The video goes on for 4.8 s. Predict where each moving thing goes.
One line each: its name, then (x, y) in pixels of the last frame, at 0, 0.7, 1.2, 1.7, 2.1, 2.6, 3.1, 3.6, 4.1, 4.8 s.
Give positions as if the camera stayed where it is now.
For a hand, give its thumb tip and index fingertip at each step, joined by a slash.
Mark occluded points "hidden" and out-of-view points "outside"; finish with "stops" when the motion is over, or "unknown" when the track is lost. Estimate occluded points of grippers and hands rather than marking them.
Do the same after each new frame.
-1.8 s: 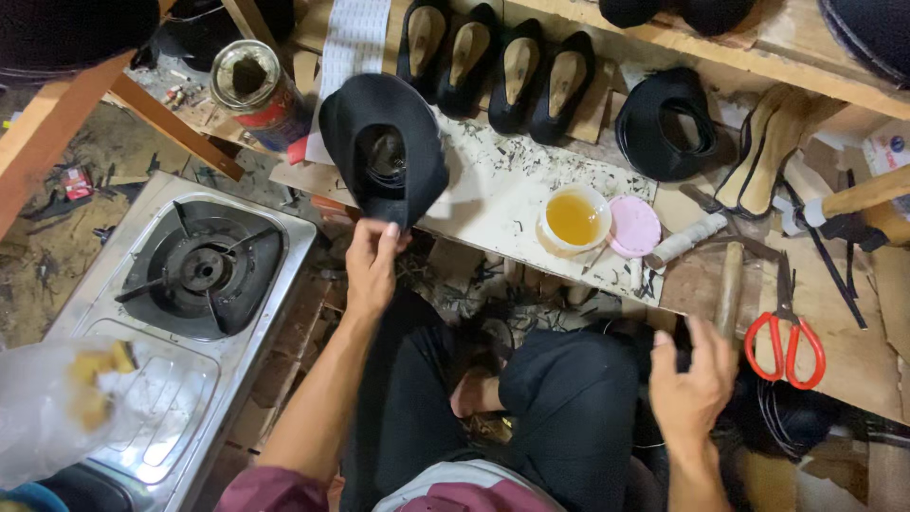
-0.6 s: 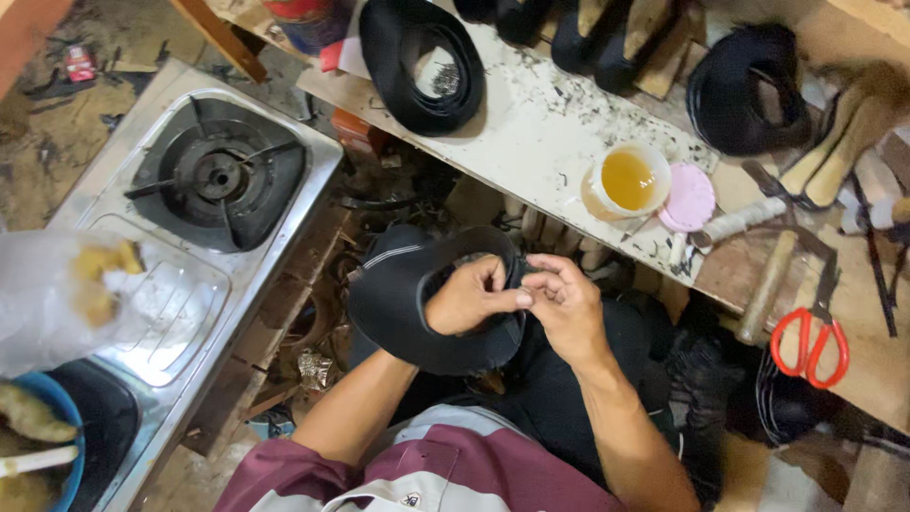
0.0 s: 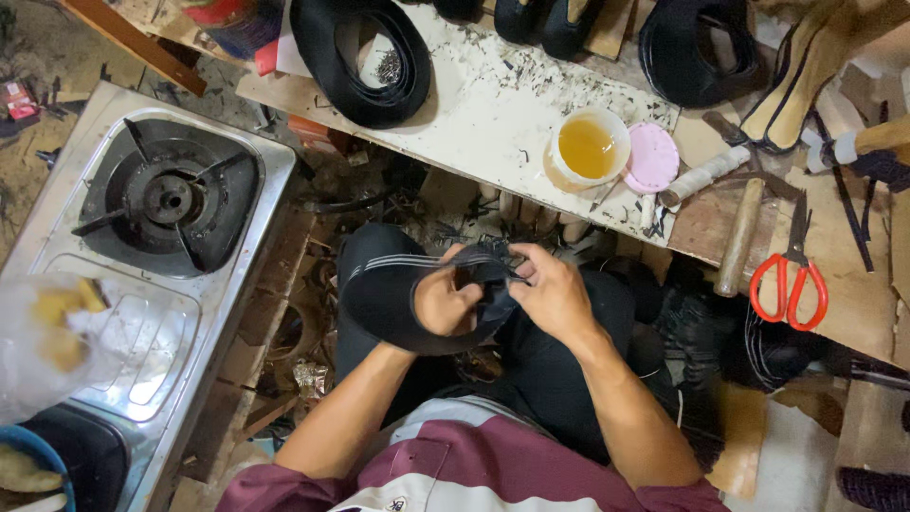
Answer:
black shoe upper: (412, 302) (414, 245) (457, 228) (465, 251) (438, 240) (394, 269) (387, 280) (417, 301) (463, 293) (494, 294)
left hand: (473, 292)/(479, 268) (454, 279)/(459, 237) (472, 276)/(487, 236) (477, 282)/(492, 236) (471, 279)/(497, 233) (465, 273)/(478, 224) (449, 248)/(459, 215) (472, 250)/(483, 220) (472, 263)/(493, 229) (464, 268)/(492, 233)
right hand: (504, 283)/(509, 246) (573, 189)/(595, 154) (536, 284)/(499, 259) (538, 307)/(498, 286) (544, 296)/(505, 279) (548, 268)/(521, 252) (566, 200)/(587, 156) (521, 282)/(501, 253) (517, 296)/(510, 287) (502, 313)/(494, 290)

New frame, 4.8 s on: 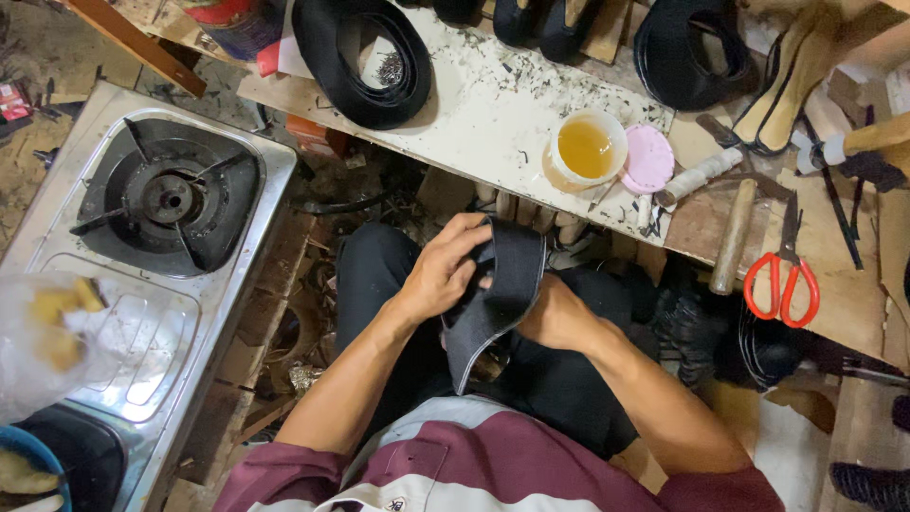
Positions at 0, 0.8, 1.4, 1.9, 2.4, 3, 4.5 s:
black shoe upper: (495, 292) (441, 291) (440, 280) (473, 291) (488, 306) (430, 306) (442, 276)
left hand: (465, 265)/(493, 231) (460, 255)/(473, 222) (464, 253)/(468, 209) (470, 263)/(459, 230) (477, 279)/(465, 260) (477, 277)/(477, 266) (485, 261)/(503, 251)
right hand: (503, 310)/(495, 287) (521, 299)/(502, 274) (535, 282)/(531, 250) (486, 281)/(512, 231) (497, 282)/(516, 234) (514, 255)/(538, 204) (535, 296)/(512, 284)

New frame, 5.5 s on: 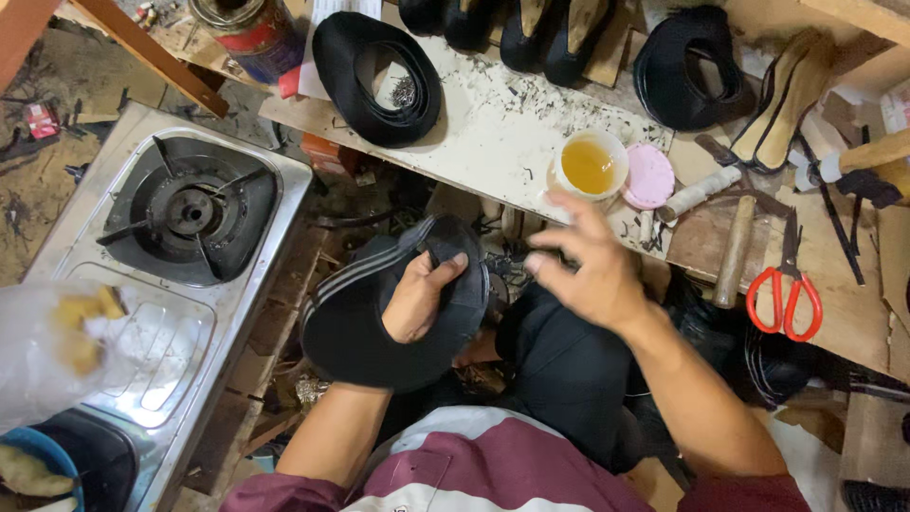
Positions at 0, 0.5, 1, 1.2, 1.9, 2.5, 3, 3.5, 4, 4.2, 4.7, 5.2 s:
black shoe upper: (395, 306) (422, 335) (454, 303) (438, 288) (462, 318) (460, 294) (464, 310) (463, 310) (464, 309) (454, 299) (447, 294) (439, 287)
left hand: (463, 259)/(471, 254) (459, 266)/(468, 276) (444, 243)/(438, 220) (428, 217)/(435, 206) (463, 237)/(473, 239) (448, 227)/(458, 222) (473, 257)/(484, 260) (479, 266)/(497, 266) (487, 261)/(498, 258) (466, 247)/(486, 248) (484, 283)/(467, 303) (475, 273)/(465, 290)
right hand: (537, 268)/(538, 246) (521, 305)/(496, 288) (560, 242)/(552, 225) (566, 204)/(586, 161) (527, 280)/(504, 251) (533, 291)/(510, 275) (575, 214)/(589, 187) (530, 296)/(506, 272) (542, 293)/(516, 275) (543, 308)/(522, 287) (567, 205)/(584, 168) (535, 317)/(524, 288)

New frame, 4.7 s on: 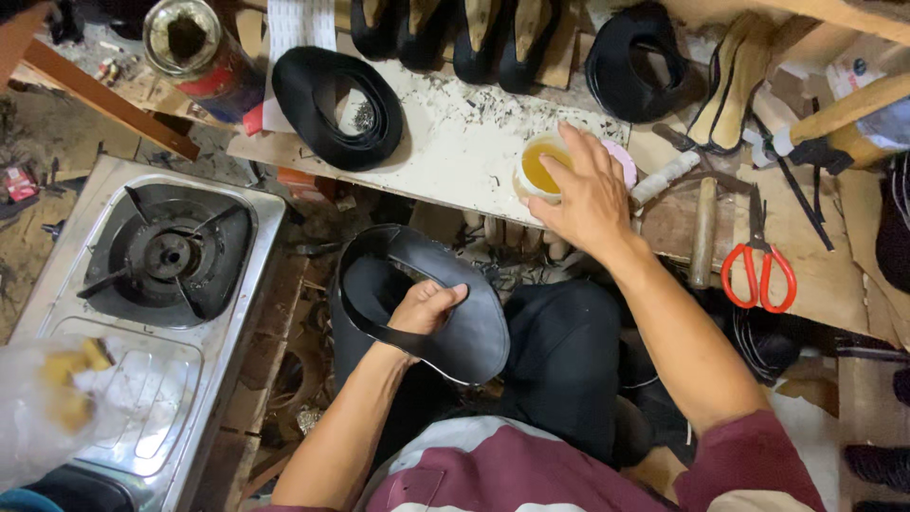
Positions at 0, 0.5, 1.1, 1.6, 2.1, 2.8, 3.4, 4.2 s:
black shoe upper: (427, 303) (418, 297) (411, 298) (408, 310) (389, 300) (395, 313) (409, 301) (451, 322)
left hand: (462, 288)/(448, 309) (452, 280)/(443, 297) (443, 275)/(461, 279) (462, 291)/(481, 294) (439, 283)/(458, 288) (443, 277)/(461, 291) (417, 264)/(424, 264) (472, 288)/(476, 278)
right hand: (531, 203)/(543, 165) (513, 315)/(497, 287) (517, 310)/(490, 299) (524, 232)/(524, 202) (505, 308)/(489, 281) (503, 318)/(482, 313) (532, 208)/(539, 172) (511, 278)/(489, 258)

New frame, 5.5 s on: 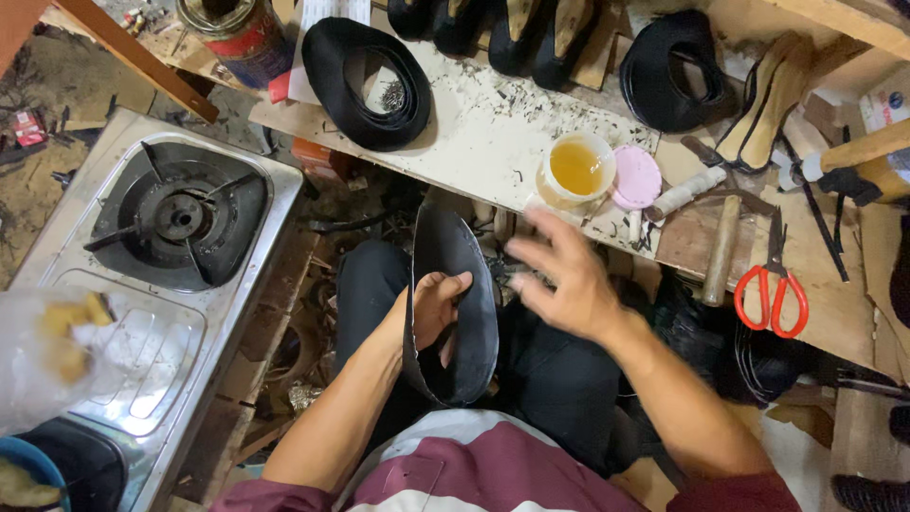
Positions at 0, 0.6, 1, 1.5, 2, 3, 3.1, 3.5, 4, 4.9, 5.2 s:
black shoe upper: (452, 302) (458, 298) (445, 292) (443, 276) (445, 258) (417, 305) (454, 311) (692, 461) outside hidden hidden
left hand: (465, 276)/(477, 291) (468, 265)/(475, 280) (475, 287)/(471, 302) (465, 267)/(476, 280) (476, 263)/(494, 264) (468, 301)/(474, 296) (492, 305)/(495, 296) (457, 316)/(460, 294) (420, 280)/(413, 260) (404, 276)/(387, 266) (412, 279)/(401, 262)
right hand: (521, 284)/(517, 249) (527, 309)/(509, 294) (555, 237)/(565, 203) (508, 312)/(498, 281) (521, 328)/(495, 311) (472, 410)/(528, 339) (495, 407)/(550, 349) outside outside (685, 313)/(685, 323) (651, 315)/(671, 313)

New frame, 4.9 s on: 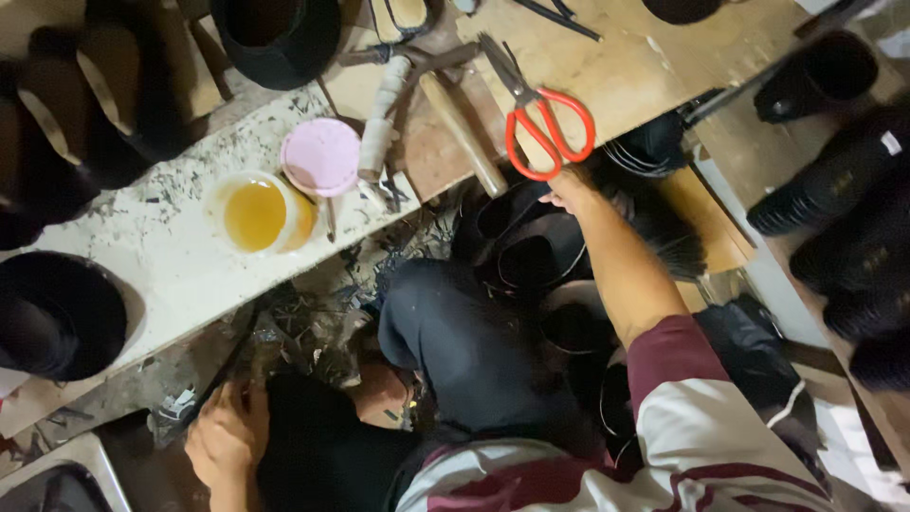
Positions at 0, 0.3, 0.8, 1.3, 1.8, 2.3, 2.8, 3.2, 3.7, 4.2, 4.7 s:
black shoe upper: (54, 316) (54, 316) (54, 316) (54, 316) (54, 316) (281, 411) (308, 392) (332, 360) (369, 399) (320, 388) (287, 396)
red-handled scissors: (532, 105) (532, 105) (532, 105) (532, 105) (532, 105) (532, 105) (532, 105) (532, 105) (532, 105) (525, 71) (497, 219)
left hand: (257, 379)/(241, 382) (269, 373)/(251, 365) (289, 372)/(264, 366) (268, 325)/(252, 308) (105, 324)/(37, 317) (253, 348)/(242, 344) (315, 348)/(299, 344) (331, 359)/(303, 332) (346, 367)/(320, 339) (321, 360)/(251, 316) (274, 368)/(199, 335)
right hand: (519, 155)/(534, 159) (499, 182)/(516, 162) (471, 202)/(474, 159) (465, 208)/(458, 158) (515, 250)/(527, 206) (391, 296)/(377, 257) (346, 318)/(329, 283) (354, 309)/(338, 271) (377, 270)/(364, 234) (523, 128)/(515, 41) (482, 250)/(482, 173)

